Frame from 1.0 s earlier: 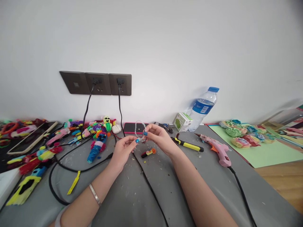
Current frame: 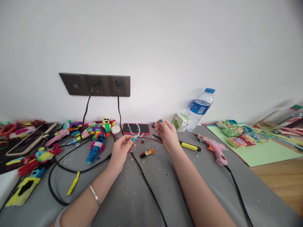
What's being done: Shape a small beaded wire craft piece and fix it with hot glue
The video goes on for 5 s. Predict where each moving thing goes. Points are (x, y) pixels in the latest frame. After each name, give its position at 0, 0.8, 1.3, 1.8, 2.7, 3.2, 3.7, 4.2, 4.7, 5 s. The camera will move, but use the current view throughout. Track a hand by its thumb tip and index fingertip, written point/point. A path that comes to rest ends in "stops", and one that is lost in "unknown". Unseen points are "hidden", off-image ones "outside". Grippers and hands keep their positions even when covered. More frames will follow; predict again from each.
pink hot glue gun: (214, 147) (214, 147) (219, 147) (225, 147) (174, 131) (163, 138) (163, 138) (163, 138) (163, 138) (169, 135)
right hand: (159, 119)/(159, 124) (176, 114)/(174, 118) unknown

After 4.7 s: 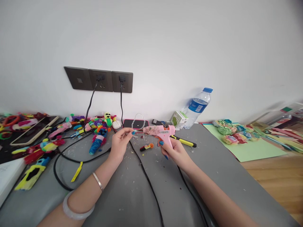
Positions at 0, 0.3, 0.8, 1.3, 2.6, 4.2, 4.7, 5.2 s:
pink hot glue gun: (162, 132) (168, 130) (170, 130) (169, 130) (166, 131) (195, 121) (223, 147) (213, 156)
right hand: (159, 141)/(164, 151) (165, 137)/(161, 143) (167, 137)/(164, 144) (166, 138)/(163, 143) (163, 140)/(159, 144) (188, 129)/(186, 139) (217, 148)/(226, 167) (216, 150)/(226, 165)

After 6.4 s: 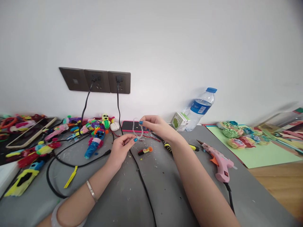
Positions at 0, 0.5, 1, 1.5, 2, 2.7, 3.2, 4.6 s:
small silvery beaded wire loop: (138, 129) (136, 131) (137, 137) (137, 138) (137, 138) (137, 138) (137, 132) (134, 127)
left hand: (136, 138)/(136, 138) (141, 142)/(141, 144) (143, 146)/(143, 146) (144, 147)/(144, 147) (144, 147)/(144, 146) (143, 146)/(143, 146) (140, 141)/(139, 141) (132, 134)/(131, 135)
right hand: (140, 122)/(142, 127) (134, 127)/(135, 131) (132, 132)/(133, 135) (131, 133)/(133, 137) (131, 133)/(132, 135) (130, 133)/(132, 135) (135, 127)/(137, 131) (139, 123)/(139, 125)

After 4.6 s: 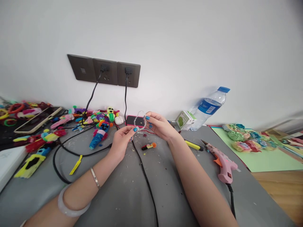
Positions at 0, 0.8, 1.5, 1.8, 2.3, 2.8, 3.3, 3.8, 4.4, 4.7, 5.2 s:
small silvery beaded wire loop: (140, 121) (140, 125) (140, 128) (141, 129) (141, 128) (141, 124) stops
left hand: (138, 129)/(136, 129) (143, 135)/(142, 135) (144, 136)/(143, 137) (144, 137)/(144, 138) (145, 137)/(144, 137) (142, 133)/(140, 134) (137, 131)/(137, 129) (139, 132)/(138, 130) (140, 133)/(139, 132) stops
right hand: (145, 117)/(146, 120) (141, 121)/(142, 124) (140, 123)/(140, 126) (138, 125)/(138, 127) (139, 123)/(139, 126) (145, 119)/(145, 121) (147, 120)/(148, 122) stops

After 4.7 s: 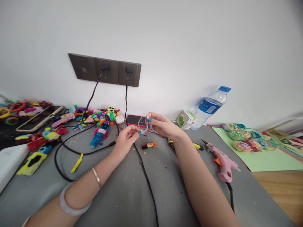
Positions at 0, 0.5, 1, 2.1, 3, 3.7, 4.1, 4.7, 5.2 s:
small silvery beaded wire loop: (144, 122) (143, 122) (144, 123) (143, 124) (139, 124) (138, 122) (142, 119) stops
right hand: (148, 120)/(149, 121) (147, 120)/(148, 122) (147, 120)/(148, 122) (144, 122)/(145, 123) (142, 123)/(143, 125) (142, 125)/(143, 126) (145, 122)/(146, 122) (145, 128)/(146, 127) (144, 123)/(145, 125)

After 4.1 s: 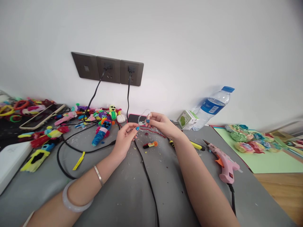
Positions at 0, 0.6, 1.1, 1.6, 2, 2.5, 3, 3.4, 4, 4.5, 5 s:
left hand: (139, 128)/(138, 127) (139, 127)/(137, 128) (140, 129)/(138, 130) (142, 131)/(141, 133) (143, 132)/(142, 134) (143, 131)/(142, 133) (138, 126)/(137, 126) (135, 124)/(134, 128) (139, 128)/(136, 130) (139, 126)/(138, 127) (137, 126)/(137, 126)

